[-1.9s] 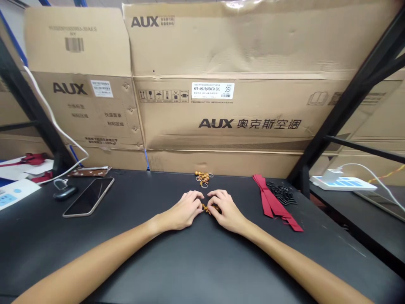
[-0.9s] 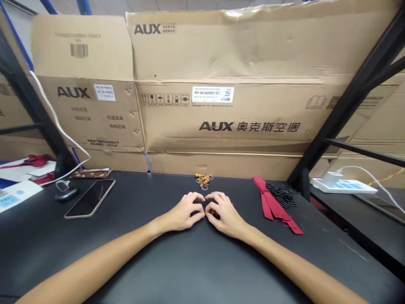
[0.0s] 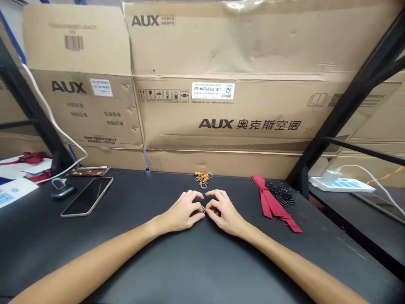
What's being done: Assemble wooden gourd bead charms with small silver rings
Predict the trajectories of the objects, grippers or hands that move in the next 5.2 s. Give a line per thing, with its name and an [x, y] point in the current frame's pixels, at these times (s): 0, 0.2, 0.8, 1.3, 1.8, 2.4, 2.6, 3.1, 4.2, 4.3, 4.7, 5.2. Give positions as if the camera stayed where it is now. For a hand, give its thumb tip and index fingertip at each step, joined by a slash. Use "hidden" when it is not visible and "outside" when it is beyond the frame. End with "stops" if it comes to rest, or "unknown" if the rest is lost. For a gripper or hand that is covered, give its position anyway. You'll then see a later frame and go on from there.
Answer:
wooden gourd bead charm: [208, 210] [207, 211] [211, 209] [214, 207] [213, 196] [217, 195] [219, 195] [223, 194] stops
wooden gourd bead charm: [204, 179] [204, 179] [204, 179] [204, 179] [204, 179] [204, 179] [205, 186] [205, 211] stops
small silver ring: [204, 210] [204, 211] [204, 211] [195, 202] [193, 194] [184, 196] [181, 196] stops
small silver ring: [204, 185] [204, 185] [204, 185] [204, 185] [204, 185] [207, 193] [208, 196] [199, 215] [200, 215] stops
left hand: [203, 214]/[202, 216] [202, 213]/[204, 216] [202, 214]/[204, 218] [196, 204]/[196, 203] [193, 198]/[196, 196] [209, 198]/[209, 189] [209, 208]/[211, 205] [200, 221]/[201, 220] [201, 220]/[198, 220] [200, 217]/[199, 220] [200, 212]/[201, 216] [198, 208]/[200, 212]
right hand: [208, 210]/[208, 213] [209, 209]/[208, 213] [211, 206]/[210, 209] [210, 208]/[209, 202] [214, 200]/[211, 192] [218, 195]/[213, 189] [218, 195]/[213, 189] [210, 216]/[201, 210] [209, 207]/[209, 211] [209, 206]/[208, 210] [209, 209]/[207, 213] [206, 215]/[205, 218]

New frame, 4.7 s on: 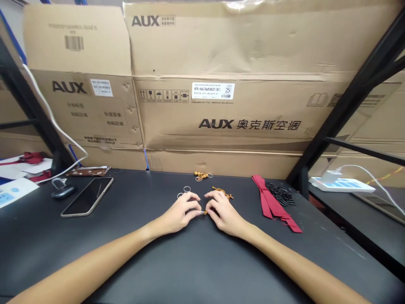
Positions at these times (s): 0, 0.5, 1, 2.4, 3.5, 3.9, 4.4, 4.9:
wooden gourd bead charm: [206, 212] [205, 211] hidden hidden [216, 204] [217, 203] [218, 198] hidden
small silver ring: [202, 212] [201, 212] [200, 216] [198, 212] [185, 200] [184, 198] [183, 197] [181, 196]
small silver ring: [199, 179] [199, 179] [199, 179] [199, 179] [199, 179] [199, 179] [199, 179] [201, 193]
left hand: [200, 211]/[201, 215] [198, 208]/[199, 212] [199, 211]/[200, 212] [196, 208]/[195, 212] [184, 197]/[186, 196] [190, 199]/[191, 194] [195, 192]/[196, 187] [204, 196]/[204, 192]
right hand: [209, 209]/[207, 213] [206, 215]/[205, 218] [204, 216]/[204, 220] [204, 216]/[201, 218] [211, 205]/[207, 201] [209, 206]/[210, 193] [213, 199]/[209, 194] [216, 197]/[210, 193]

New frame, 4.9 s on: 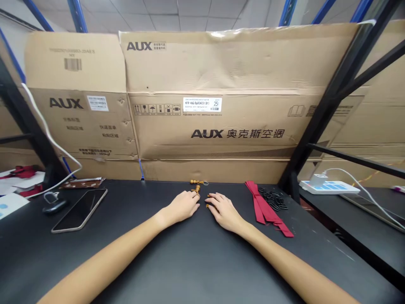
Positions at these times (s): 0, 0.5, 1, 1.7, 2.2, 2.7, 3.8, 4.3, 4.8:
wooden gourd bead charm: [197, 189] [201, 218] [202, 217] [201, 215] [204, 214] [202, 215] [210, 209] [205, 205] [207, 202]
small silver ring: [195, 202] [199, 222] [198, 220] [198, 217] [200, 217] [198, 217] [197, 216] hidden hidden
left hand: [198, 204]/[199, 201] [199, 227]/[200, 226] [201, 223]/[202, 226] [198, 220]/[199, 224] [199, 223]/[201, 226] [199, 221]/[200, 225] [198, 219]/[198, 223] [189, 208]/[193, 199] [179, 196]/[182, 195]
right hand: [210, 206]/[205, 201] [207, 219]/[201, 217] [205, 217]/[202, 218] [203, 219]/[203, 219] [206, 214]/[207, 215] [204, 218]/[203, 218] [209, 208]/[210, 209] [209, 209]/[204, 199] [211, 202]/[207, 201]

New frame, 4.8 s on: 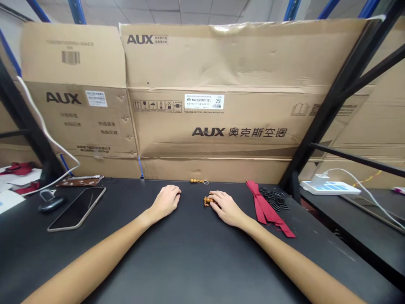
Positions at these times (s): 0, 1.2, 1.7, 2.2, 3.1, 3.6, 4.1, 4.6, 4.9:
wooden gourd bead charm: [194, 181] [194, 199] [197, 210] [198, 209] [197, 209] [200, 210] [202, 212] [201, 212] [199, 210]
small silver ring: [206, 182] [197, 209] hidden hidden [201, 210] hidden hidden hidden [201, 211]
left hand: [179, 194]/[182, 194] [194, 208]/[199, 206] [198, 209]/[202, 211] [201, 212]/[202, 211] [198, 206]/[198, 213] [200, 210]/[202, 215] [202, 213]/[204, 216] [201, 212]/[203, 216] [199, 208]/[200, 214]
right hand: [212, 202]/[207, 201] [209, 208]/[205, 203] [203, 216]/[201, 218] [206, 211]/[203, 214] [206, 211]/[205, 215] [204, 215]/[203, 215] stops

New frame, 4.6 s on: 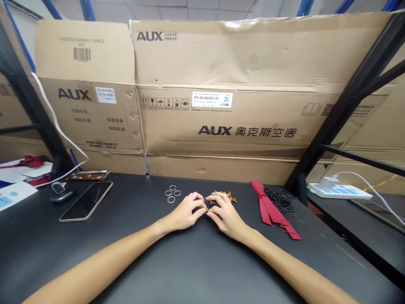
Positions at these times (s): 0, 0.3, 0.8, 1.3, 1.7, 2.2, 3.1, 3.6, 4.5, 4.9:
wooden gourd bead charm: [206, 209] [204, 207] [203, 208] [207, 212] [204, 208] [206, 218] [211, 209] [213, 206] [210, 201] [208, 198]
small silver ring: hidden [206, 209] [206, 209] [206, 209] [207, 209] [207, 207] [200, 209] [197, 211] hidden hidden
left hand: [206, 209]/[208, 213] [204, 205]/[204, 212] [202, 203]/[202, 211] [206, 213]/[208, 218] [204, 206]/[205, 213] [206, 209]/[211, 205] [194, 206]/[193, 207] [196, 219]/[200, 211] [188, 198]/[188, 200] [199, 207]/[197, 206]
right hand: [209, 213]/[208, 216] [210, 212]/[207, 215] [210, 211]/[205, 212] [210, 212]/[208, 215] [209, 212]/[207, 214] [211, 211]/[206, 211] [209, 215]/[201, 209] [210, 211]/[208, 197] [211, 206]/[207, 197] [210, 206]/[206, 194]

